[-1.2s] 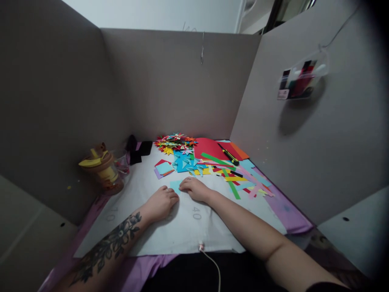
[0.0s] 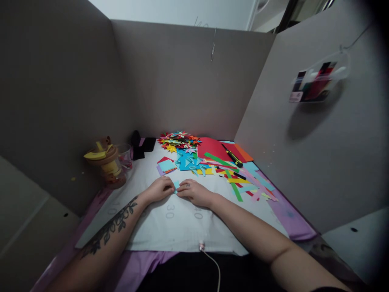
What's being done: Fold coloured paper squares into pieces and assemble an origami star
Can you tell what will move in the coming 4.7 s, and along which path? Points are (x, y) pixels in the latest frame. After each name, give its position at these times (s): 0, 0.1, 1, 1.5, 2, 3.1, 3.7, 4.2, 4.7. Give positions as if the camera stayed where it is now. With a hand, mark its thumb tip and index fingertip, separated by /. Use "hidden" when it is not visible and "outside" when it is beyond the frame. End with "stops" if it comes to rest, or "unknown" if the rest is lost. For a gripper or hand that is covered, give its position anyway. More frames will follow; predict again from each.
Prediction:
light blue paper square: (176, 186) (176, 186) (177, 186) (177, 186) (176, 187) (176, 188) (177, 188) (175, 179) (172, 179)
left hand: (174, 189)/(174, 191) (174, 188)/(174, 191) (175, 186)/(174, 188) (175, 186)/(174, 188) (172, 184)/(170, 184) (178, 190)/(178, 189) (178, 191)/(176, 186) (173, 184)/(171, 185) (175, 184)/(171, 171)

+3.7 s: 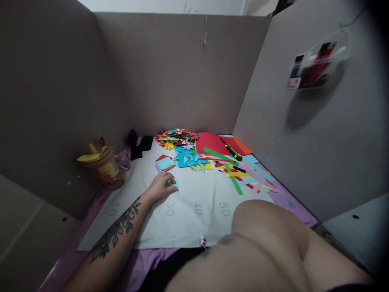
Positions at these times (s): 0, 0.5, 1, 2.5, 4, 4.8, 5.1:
light blue paper square: (176, 186) (173, 177) (170, 177) (170, 176) (175, 186) (172, 181) (171, 181)
left hand: (177, 188)/(175, 184) (171, 182)/(169, 183) (174, 181)/(169, 169) (172, 180)/(168, 171) (169, 185)/(173, 187) (173, 184)/(171, 186) (173, 184)/(173, 185)

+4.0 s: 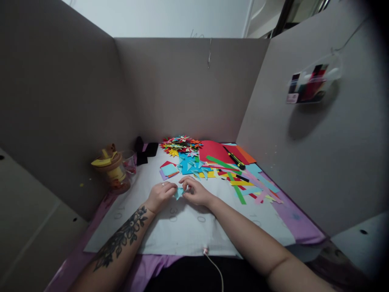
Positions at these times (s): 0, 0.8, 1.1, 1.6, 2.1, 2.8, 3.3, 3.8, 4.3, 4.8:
light blue paper square: (179, 192) (177, 187) (175, 187) (176, 186) (170, 182) (175, 185) (176, 186) (175, 184) (178, 185) (187, 175)
left hand: (173, 190)/(177, 193) (177, 190)/(175, 191) (177, 190)/(177, 191) (181, 190)/(179, 185) (176, 186)/(173, 180) (180, 190)/(176, 182) (181, 191)/(178, 184) (175, 183)/(173, 181) (174, 181)/(170, 177) (178, 182)/(176, 180)
right hand: (186, 195)/(184, 192) (184, 188)/(181, 190) (181, 190)/(182, 185) (182, 189)/(184, 185) (187, 184)/(188, 182) (183, 187)/(181, 188) (184, 186)/(182, 183) (185, 184)/(186, 182) (183, 186)/(182, 182) (182, 182)/(184, 180)

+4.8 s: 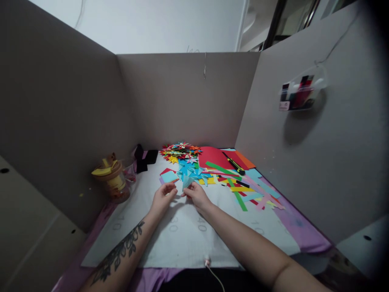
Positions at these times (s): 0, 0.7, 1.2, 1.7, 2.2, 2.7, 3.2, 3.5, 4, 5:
light blue paper square: (187, 182) (182, 188) (179, 188) (179, 192) (181, 191) (179, 195) (178, 195) (179, 192) stops
left hand: (178, 190)/(176, 187) (178, 193)/(177, 193) (174, 193)/(174, 190) (175, 195)/(176, 192) (175, 195)/(177, 193) (175, 194)/(178, 191) (175, 197)/(177, 191) (175, 196)/(177, 190) (178, 197)/(181, 193) (177, 193)/(178, 193)
right hand: (182, 190)/(184, 188) (183, 190)/(185, 189) (184, 191)/(184, 189) (182, 194)/(182, 193) (185, 192)/(184, 189) (182, 196)/(181, 193) (182, 196)/(180, 196) (182, 194)/(180, 196) (183, 193)/(186, 191) (183, 190)/(184, 190)

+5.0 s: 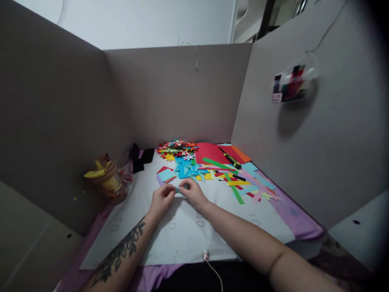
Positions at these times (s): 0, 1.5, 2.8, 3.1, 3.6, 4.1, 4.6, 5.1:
right hand: (180, 188)/(181, 187) (179, 189)/(182, 178) (180, 190)/(181, 188) (181, 192)/(181, 189) (187, 192)/(184, 194) (180, 193)/(180, 195) stops

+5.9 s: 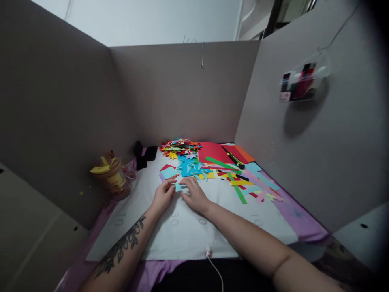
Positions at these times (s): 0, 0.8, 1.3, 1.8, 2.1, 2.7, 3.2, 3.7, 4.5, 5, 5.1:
left hand: (175, 186)/(176, 182) (180, 192)/(183, 188) (177, 187)/(179, 190) (177, 191)/(182, 188) (176, 192)/(180, 189) (179, 191)/(181, 191) (182, 191)/(182, 192) (181, 189)/(180, 191) (179, 189)/(179, 192) (180, 190)/(179, 185) (181, 191)/(178, 185)
right hand: (185, 193)/(179, 185) (186, 188)/(184, 188) (186, 181)/(185, 184) (182, 188)/(184, 188) (181, 190)/(183, 189) (184, 189)/(183, 190) stops

